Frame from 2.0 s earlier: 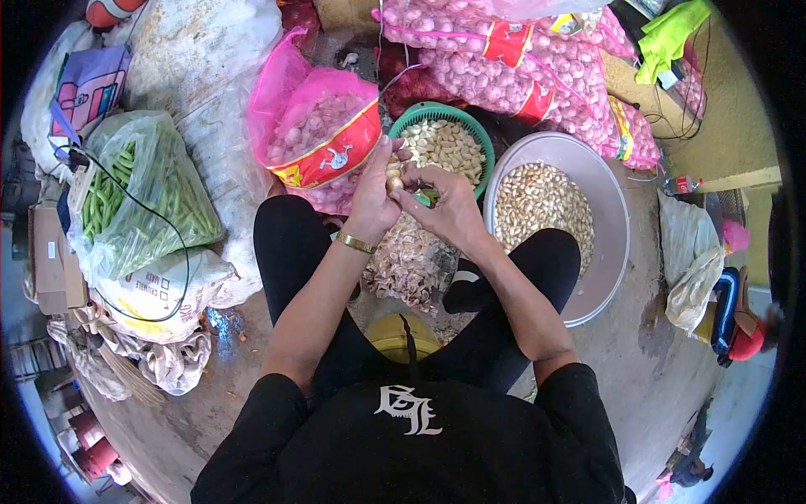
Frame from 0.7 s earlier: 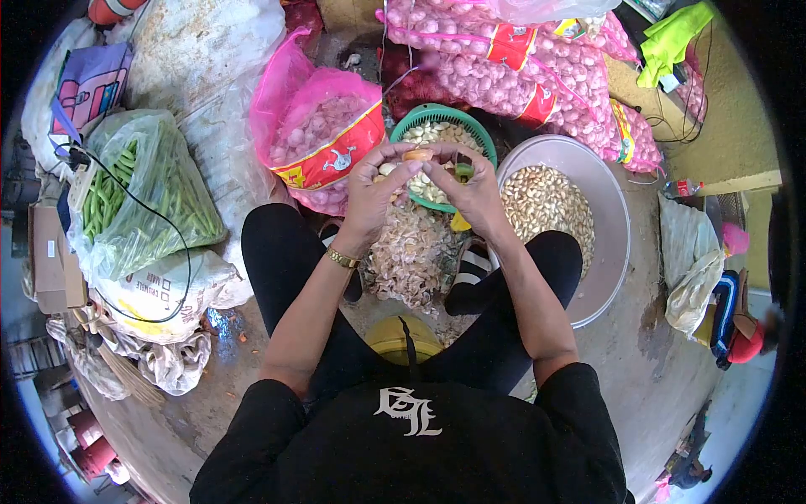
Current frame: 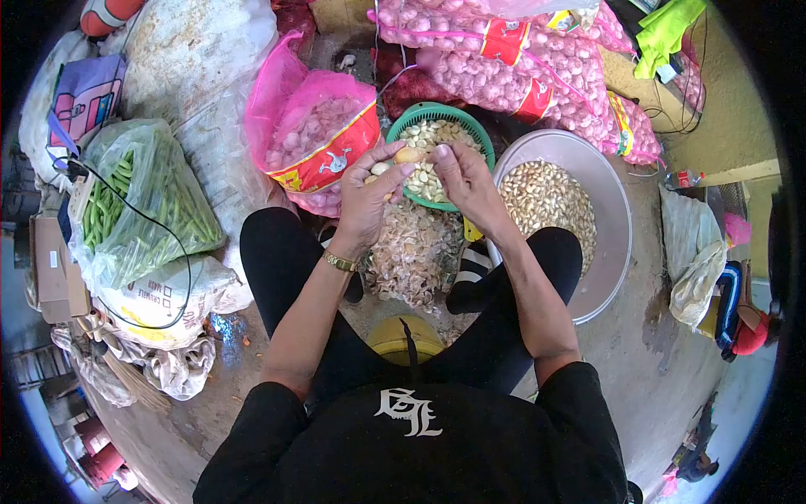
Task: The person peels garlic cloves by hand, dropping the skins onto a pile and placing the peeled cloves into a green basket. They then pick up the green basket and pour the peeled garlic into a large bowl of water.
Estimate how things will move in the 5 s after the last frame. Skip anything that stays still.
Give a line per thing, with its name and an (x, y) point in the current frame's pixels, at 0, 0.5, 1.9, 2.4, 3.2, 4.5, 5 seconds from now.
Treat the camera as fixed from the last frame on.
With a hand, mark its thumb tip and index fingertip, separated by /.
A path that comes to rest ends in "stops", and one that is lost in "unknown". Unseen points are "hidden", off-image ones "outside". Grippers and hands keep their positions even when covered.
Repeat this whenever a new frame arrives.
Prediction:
yellow-handled knife: (467, 212) (464, 218) (465, 229) (472, 223) hidden (462, 186) (455, 194)
single garlic clove: (411, 155) (413, 158) (418, 163) (414, 165) (418, 178) (410, 172) (409, 164)
handful of garlic cloves: (379, 171) (382, 173) (397, 185) (384, 177) (391, 187) (391, 185) (386, 205)
left hand: (407, 167)/(403, 146) (414, 172)/(408, 153) (413, 180)/(415, 160) (414, 176)/(416, 158) (422, 193)/(425, 166) (420, 184)/(415, 164) (396, 172)/(403, 165)
right hand: (436, 152)/(435, 163) (425, 160)/(426, 171) (435, 149)/(443, 183) (427, 160)/(430, 177) (429, 184)/(434, 186) (426, 179)/(430, 176) (422, 192)/(423, 185)

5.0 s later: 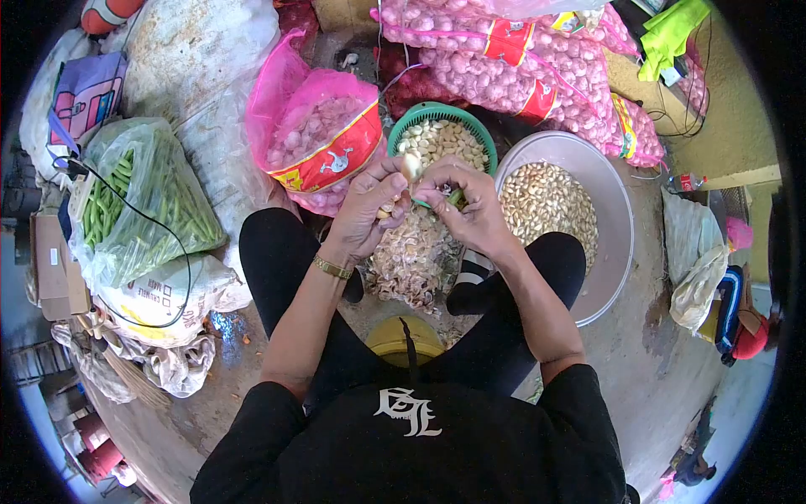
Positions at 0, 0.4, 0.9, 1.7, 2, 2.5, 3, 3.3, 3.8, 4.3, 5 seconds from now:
yellow-handled knife: (457, 198) (446, 214) (443, 208) (455, 179) (454, 179) (456, 188) (450, 187) (448, 186) (449, 181) (459, 201) (457, 205)
single garlic clove: (411, 166) (379, 154) (381, 158) (407, 167) (409, 174) (382, 152) (395, 161) (401, 160) stops
handful of garlic cloves: (387, 208) (370, 194) (355, 179) (375, 181) (379, 186) (368, 191) (373, 200) (383, 202) (387, 202) (386, 201) (373, 180)
left hand: (397, 174)/(405, 167) (383, 157)/(394, 155) (379, 165)/(379, 156) (409, 180)/(401, 167) (412, 187)/(409, 171) (375, 154)/(387, 147) (384, 164)/(394, 152) (394, 164)/(402, 155) (397, 163)/(405, 151) (398, 165)/(403, 159) (406, 179)/(403, 158)
right hand: (423, 195)/(425, 188) (423, 213)/(420, 205) (415, 222)/(412, 212) (424, 174)/(422, 167) (424, 171)/(423, 164) (429, 179)/(431, 174) (418, 177)/(413, 161) (417, 176)/(414, 159) (419, 171)/(420, 157) (427, 158)/(425, 161) (414, 171)/(416, 166)

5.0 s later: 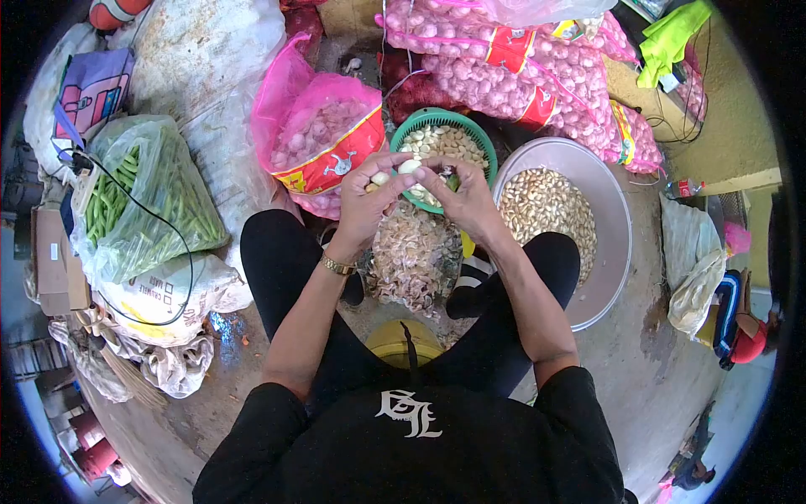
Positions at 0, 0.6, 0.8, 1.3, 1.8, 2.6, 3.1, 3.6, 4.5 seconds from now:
yellow-handled knife: (460, 207) (456, 211) (450, 208) (456, 220) (463, 219) (446, 195) (451, 186) (442, 183) (444, 190)
single garlic clove: (409, 166) (412, 164) (395, 156) (386, 160) (386, 158) (385, 160) (401, 170) stops
handful of garlic cloves: (378, 181) (379, 182) (367, 177) (354, 177) (356, 178) (355, 179) (379, 203) (384, 194) (378, 185)
left hand: (410, 180)/(407, 161) (410, 179)/(408, 159) (395, 169)/(393, 150) (385, 172)/(380, 152) (383, 167)/(381, 147) (381, 164)/(381, 145) (388, 166)/(405, 155) (401, 171)/(411, 158) (402, 176)/(405, 160)
right hand: (418, 172)/(420, 168) (424, 165)/(419, 167) (433, 161)/(425, 167) (428, 187)/(431, 184) (428, 183)/(428, 181) (422, 190)/(425, 185) (423, 180)/(427, 170) (415, 193)/(439, 174) (412, 189)/(441, 178)

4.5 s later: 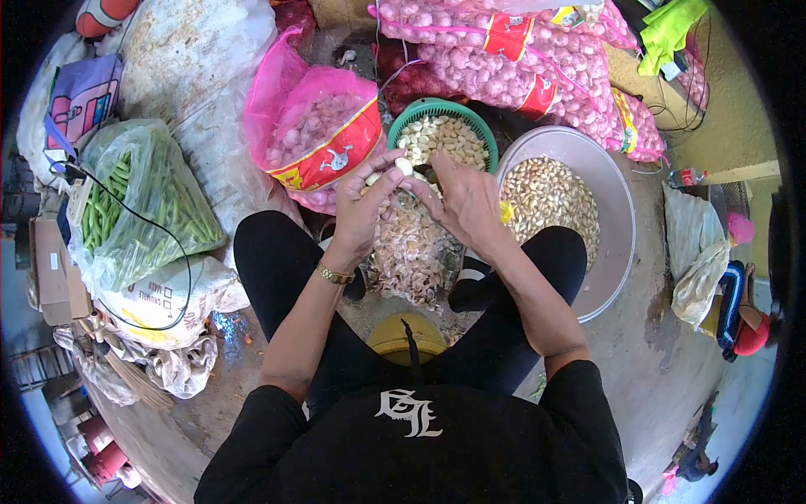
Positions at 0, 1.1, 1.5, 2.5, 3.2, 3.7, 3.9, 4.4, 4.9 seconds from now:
yellow-handled knife: (443, 185) (438, 202) (434, 198) (431, 197) (437, 184) (428, 188) (427, 193) (418, 203) (428, 179)
single garlic clove: (403, 166) (400, 158) (387, 149) (389, 150) (389, 152) (376, 161) (367, 164) (357, 158) (376, 165)
handful of garlic cloves: (374, 181) (374, 175) (363, 178) (362, 176) (361, 177) (347, 181) (338, 183) (333, 191) (350, 201)
left hand: (398, 171)/(401, 154) (395, 165)/(398, 148) (383, 156)/(384, 137) (389, 162)/(385, 137) (385, 159)/(384, 135) (373, 170)/(374, 146) (366, 172)/(365, 146) (350, 164)/(353, 142) (365, 163)/(377, 153)
right hand: (409, 186)/(439, 172) (418, 167)/(411, 178) (422, 170)/(405, 176) (413, 169)/(397, 162) (408, 175)/(398, 158) (402, 187)/(396, 156) (399, 191)/(386, 163) (400, 220)/(419, 208) (403, 182)/(413, 163)

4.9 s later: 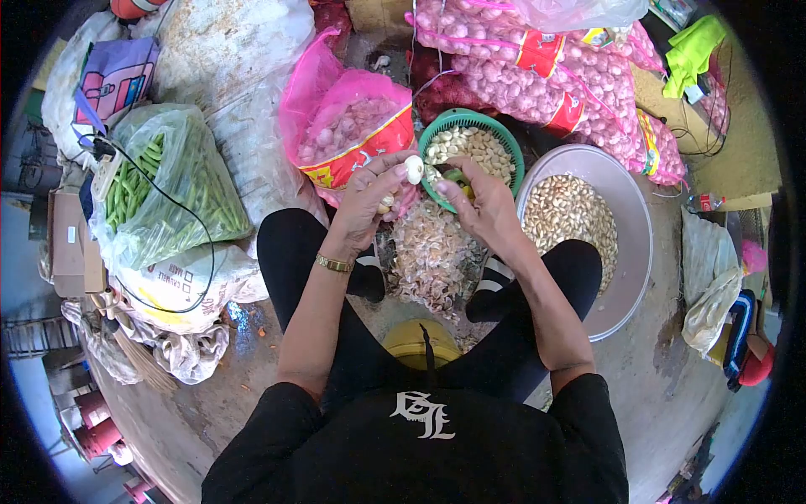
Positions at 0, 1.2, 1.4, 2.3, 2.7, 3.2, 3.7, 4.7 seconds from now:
yellow-handled knife: (462, 186) (465, 187) (465, 185) (462, 189) (466, 191) (464, 191) (462, 192) (462, 204)
single garlic clove: (413, 169) (437, 178) (438, 180) (439, 179) (440, 183) (439, 178) (438, 178) (407, 158)
handful of garlic cloves: (385, 202) (416, 208) (418, 212) (424, 210) (423, 214) (427, 211) (426, 210) (400, 193)
left hand: (404, 166)/(415, 158) (422, 169)/(441, 173) (422, 171)/(432, 181) (421, 168)/(437, 181) (425, 170)/(438, 188) (418, 166)/(435, 186) (422, 171)/(448, 175) (385, 150)/(413, 164)
right hand: (438, 187)/(448, 170) (432, 193)/(466, 183) (431, 196)/(466, 182) (433, 192)/(461, 192) (436, 201)/(467, 186) (433, 193)/(458, 185) (431, 198)/(451, 182) (429, 216)/(448, 202)

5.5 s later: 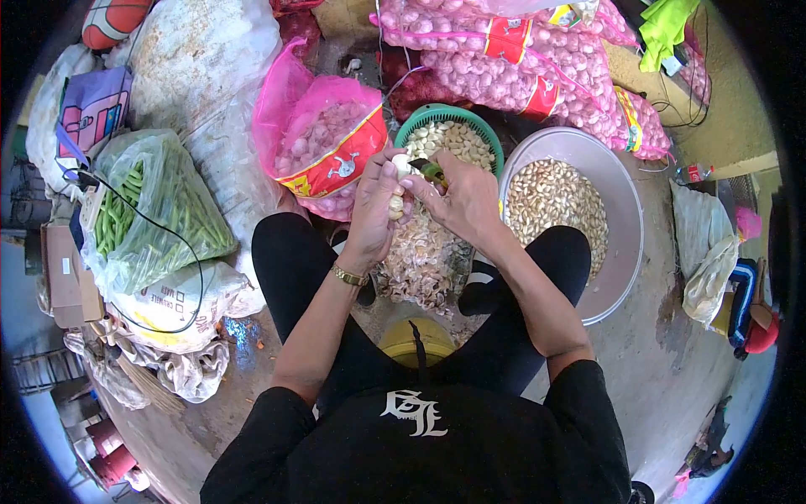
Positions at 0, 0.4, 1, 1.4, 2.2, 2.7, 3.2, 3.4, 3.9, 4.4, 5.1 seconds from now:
yellow-handled knife: (436, 175) (439, 175) (443, 179) (438, 182) (441, 186) (441, 185) (441, 187) (441, 189) (442, 193) (481, 215) (436, 204)
single garlic clove: (402, 165) (406, 165) (414, 174) (415, 175) (417, 180) (415, 181) (416, 184) (415, 185) (407, 181) (433, 131) hidden
handful of garlic cloves: (395, 204) (401, 204) (395, 207) (393, 211) (396, 216) (394, 216) (393, 220) (392, 220) (385, 216) (414, 162) (369, 173)
left hand: (387, 163)/(400, 154) (396, 165)/(408, 155) (400, 168)/(412, 166) (404, 171)/(415, 172) (407, 175)/(417, 172) (405, 175)/(416, 172) (405, 182)/(417, 175) (406, 182)/(415, 175) (397, 174)/(407, 170) (414, 123)/(425, 124) (349, 141)/(379, 142)
right hand: (406, 184)/(438, 176) (411, 181)/(438, 174) (410, 191)/(445, 177) (409, 195)/(432, 182) (417, 195)/(415, 190) (420, 196)/(415, 182) (421, 201)/(415, 187) (422, 202)/(417, 184) (423, 204)/(431, 191) (426, 225)/(443, 221) (418, 220)/(422, 205)

